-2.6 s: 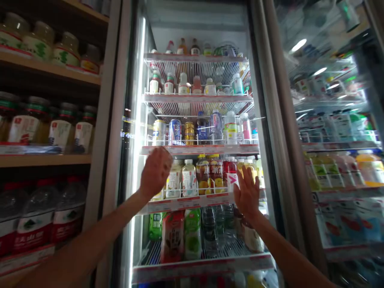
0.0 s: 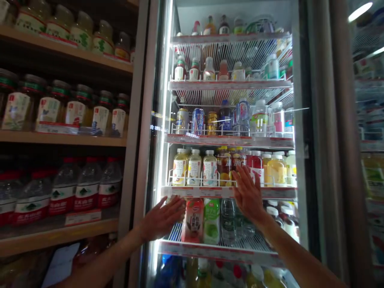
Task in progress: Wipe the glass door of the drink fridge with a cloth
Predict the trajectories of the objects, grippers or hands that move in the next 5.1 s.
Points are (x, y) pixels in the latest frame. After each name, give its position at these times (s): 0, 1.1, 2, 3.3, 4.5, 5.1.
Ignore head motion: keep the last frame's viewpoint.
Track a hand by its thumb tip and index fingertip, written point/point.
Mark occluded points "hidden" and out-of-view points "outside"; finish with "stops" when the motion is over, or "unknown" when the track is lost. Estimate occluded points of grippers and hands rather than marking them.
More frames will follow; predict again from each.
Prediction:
small pale wiping cloth: (178, 207) (225, 175) (285, 208) (176, 165) (213, 158) (216, 180)
left hand: (172, 209)/(183, 198) (227, 194)/(236, 184) (284, 217)/(294, 209) (177, 181)/(183, 168) (214, 175)/(220, 161) (216, 190)/(213, 170)
right hand: (235, 186)/(234, 171) (256, 192)/(257, 176) (304, 210)/(311, 193) (228, 187)/(227, 171) (244, 183)/(245, 167) (211, 187)/(211, 172)

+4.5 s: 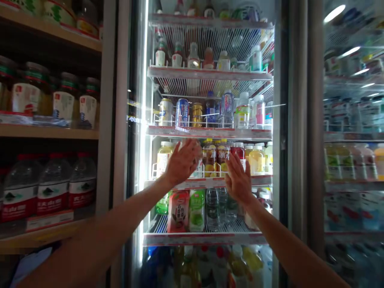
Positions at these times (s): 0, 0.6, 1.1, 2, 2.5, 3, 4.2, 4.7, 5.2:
small pale wiping cloth: (196, 151) (198, 172) (212, 181) (237, 197) (242, 205) (191, 205) (193, 237) (215, 230) (228, 231)
left hand: (196, 168)/(203, 153) (199, 183)/(195, 163) (197, 192)/(188, 171) (182, 211)/(178, 191) (182, 216)/(178, 198) (167, 231)/(161, 211) (169, 246)/(167, 229) (179, 244)/(170, 227) (181, 248)/(171, 229)
right hand: (226, 174)/(226, 159) (194, 179)/(193, 164) unknown

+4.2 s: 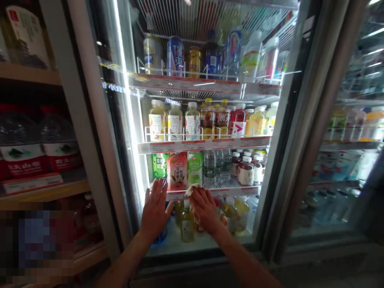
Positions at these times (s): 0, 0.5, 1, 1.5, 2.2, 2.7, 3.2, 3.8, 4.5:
small pale wiping cloth: (193, 191) (213, 185) (226, 184) (222, 166) (235, 131) outside outside outside outside
left hand: (170, 199)/(167, 185) (180, 197)/(170, 183) (181, 200)/(171, 185) (180, 204)/(173, 188) (191, 161)/(188, 143) (189, 30)/outside outside outside unknown
right hand: (203, 202)/(196, 191) (218, 197)/(214, 185) (224, 194)/(219, 183) (215, 181)/(211, 170) (233, 142)/(230, 127) (250, 1)/outside outside outside outside

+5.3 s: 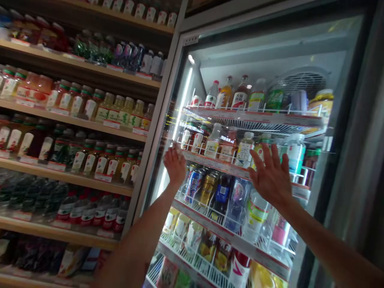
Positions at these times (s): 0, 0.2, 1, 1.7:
small pale wiping cloth: (175, 150) (227, 172) (237, 169) (247, 167)
left hand: (192, 160)/(187, 148) (217, 180)/(217, 165) unknown

